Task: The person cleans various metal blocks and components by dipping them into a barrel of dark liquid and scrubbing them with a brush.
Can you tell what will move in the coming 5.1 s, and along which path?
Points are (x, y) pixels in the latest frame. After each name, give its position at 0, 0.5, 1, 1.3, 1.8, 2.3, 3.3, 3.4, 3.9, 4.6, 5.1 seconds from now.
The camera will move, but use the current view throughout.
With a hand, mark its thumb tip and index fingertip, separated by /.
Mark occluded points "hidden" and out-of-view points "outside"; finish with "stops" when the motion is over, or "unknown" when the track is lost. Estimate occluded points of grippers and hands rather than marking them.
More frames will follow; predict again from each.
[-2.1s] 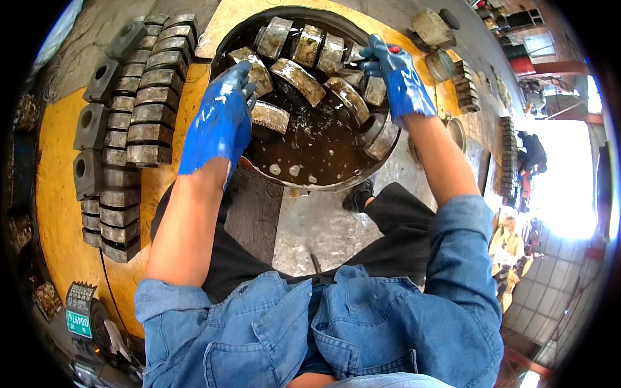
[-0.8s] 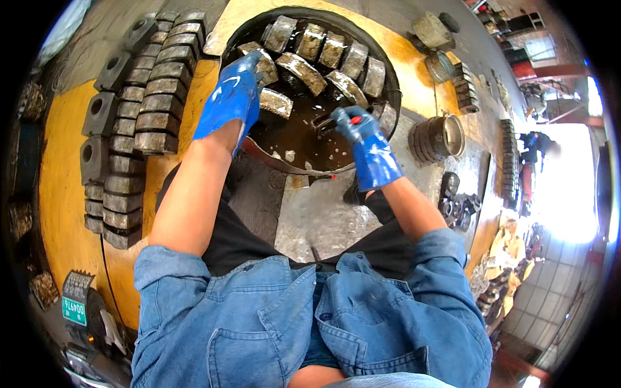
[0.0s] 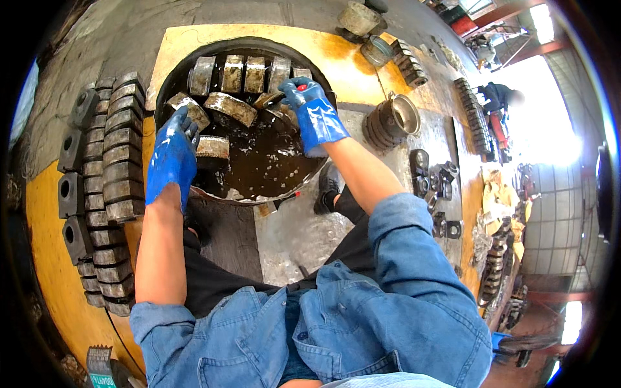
paintbrush with red-tipped handle: (279, 93) (310, 120) (281, 154) (290, 150) (314, 109) (310, 155) (306, 161) (303, 160) (296, 153) (345, 101) (327, 146)
left hand: (180, 112)/(187, 107) (174, 121)/(182, 111) (173, 118)/(180, 109) (178, 113)/(185, 105) (181, 123)/(192, 117) (175, 117)/(183, 107) (173, 119)/(183, 108) (173, 119)/(183, 108) (167, 116)/(184, 102) (178, 119)/(187, 105) (178, 121)/(188, 109)
right hand: (288, 83)/(286, 87) (316, 111)/(314, 112) (271, 149)/(278, 148) (284, 145)/(289, 146) (313, 99)/(315, 99) (310, 149)/(307, 147) (311, 168)/(302, 163) (306, 168)/(298, 163) (296, 142)/(292, 141) (346, 90)/(340, 89) (327, 134)/(321, 132)

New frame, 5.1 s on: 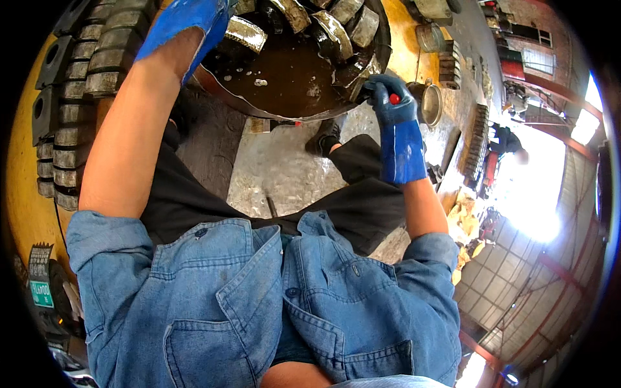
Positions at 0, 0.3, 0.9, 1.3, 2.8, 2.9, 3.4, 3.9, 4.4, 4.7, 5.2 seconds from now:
paintbrush with red-tipped handle: (369, 92) (330, 81) (387, 15) (391, 16) (367, 11) (374, 11) (305, 68) (368, 10) outside outside outside
right hand: (376, 81)/(370, 76) (335, 69)/(331, 66) outside/(400, 8) (414, 4)/(401, 10) outside/(374, 4) outside/(378, 6) (306, 61)/(307, 62) (375, 18)/(365, 8) outside outside (338, 1)/outside

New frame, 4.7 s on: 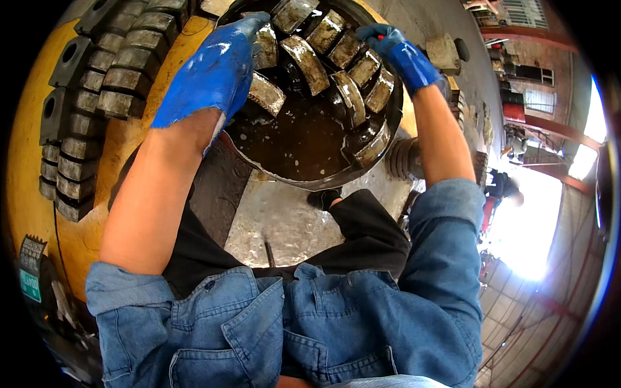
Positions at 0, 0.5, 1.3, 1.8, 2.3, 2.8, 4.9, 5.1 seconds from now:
paintbrush with red-tipped handle: (361, 37) (350, 60) (331, 57) (305, 129) (326, 27) outside outside (351, 13)
left hand: (242, 30)/(263, 22) (247, 27)/(262, 21) (252, 24)/(262, 18) (253, 26)/(260, 21) (273, 56)/(265, 53) (292, 49)/(271, 53) (250, 45)/(250, 38) (253, 42)/(253, 35)
right hand: (369, 41)/(360, 36) (359, 66)/(350, 60) (344, 67)/(334, 61) (311, 135)/(305, 128) (340, 31)/(326, 20) outside outside (368, 3)/(363, 4)

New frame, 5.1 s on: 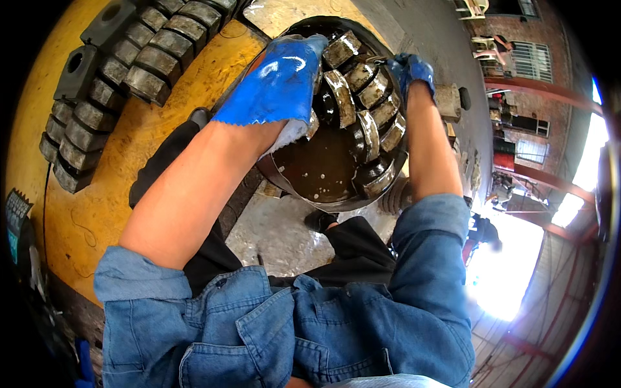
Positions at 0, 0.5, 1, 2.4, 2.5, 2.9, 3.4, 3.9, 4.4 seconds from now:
paintbrush with red-tipped handle: (385, 60) (385, 80) (388, 80) (404, 96) (398, 95) (390, 101) (356, 145) (345, 145) (344, 137)
left hand: (322, 75)/(316, 66) (319, 74)/(315, 64) (318, 69)/(316, 60) (322, 70)/(325, 62) (322, 69)/(325, 61) (317, 68)/(322, 62) (322, 67)/(329, 62) (325, 68)/(331, 63) (329, 74)/(334, 70)
right hand: (402, 55)/(397, 54) (399, 74)/(393, 70) (399, 76)/(395, 72) (418, 96)/(415, 92) (412, 93)/(408, 89) (403, 95)/(397, 92) (367, 144)/(363, 139) (346, 147)/(342, 141) (356, 145)/(353, 139)

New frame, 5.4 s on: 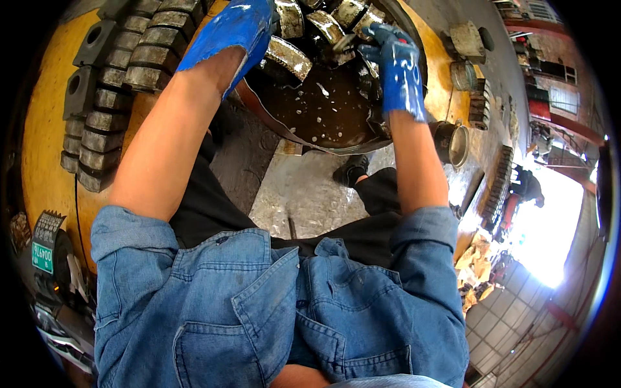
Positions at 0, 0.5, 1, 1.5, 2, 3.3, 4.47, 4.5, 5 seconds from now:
paintbrush with red-tipped handle: (357, 37) (359, 39) (346, 36) outside (339, 74) (308, 53) (345, 89) (340, 89) (319, 80)
left hand: outside/(309, 5) outside outside outside (260, 38)/(265, 4) (256, 18)/outside (283, 6)/outside (278, 5)/outside outside
right hand: (379, 31)/(372, 27) (381, 32)/(376, 28) (371, 29)/(366, 28) outside (357, 69)/(354, 63) (330, 40)/(327, 34) (361, 82)/(358, 74) (356, 81)/(352, 75) (329, 73)/(324, 67)

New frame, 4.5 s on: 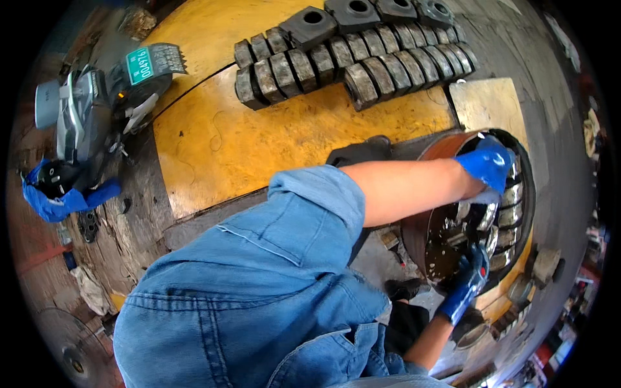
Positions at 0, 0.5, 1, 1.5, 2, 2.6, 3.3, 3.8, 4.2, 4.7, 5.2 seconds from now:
paintbrush with red-tipped handle: (465, 243) (460, 225) (483, 226) (494, 235) (503, 220) (507, 243) (489, 276) (462, 262) (471, 259) (500, 286) (469, 269)
left hand: (503, 179)/(507, 175) (507, 160)/(505, 159) (509, 161)/(503, 161) (515, 172)/(505, 180) unknown
right hand: (478, 249)/(478, 241) (470, 227)/(469, 220) (490, 243)/(489, 233) (507, 249)/(507, 239) (515, 233)/(517, 226) (509, 254)/(511, 247) (497, 287)/(498, 280) (471, 262)/(471, 258) (485, 261)/(483, 257) (513, 288)/(513, 281) (483, 267)/(483, 261)

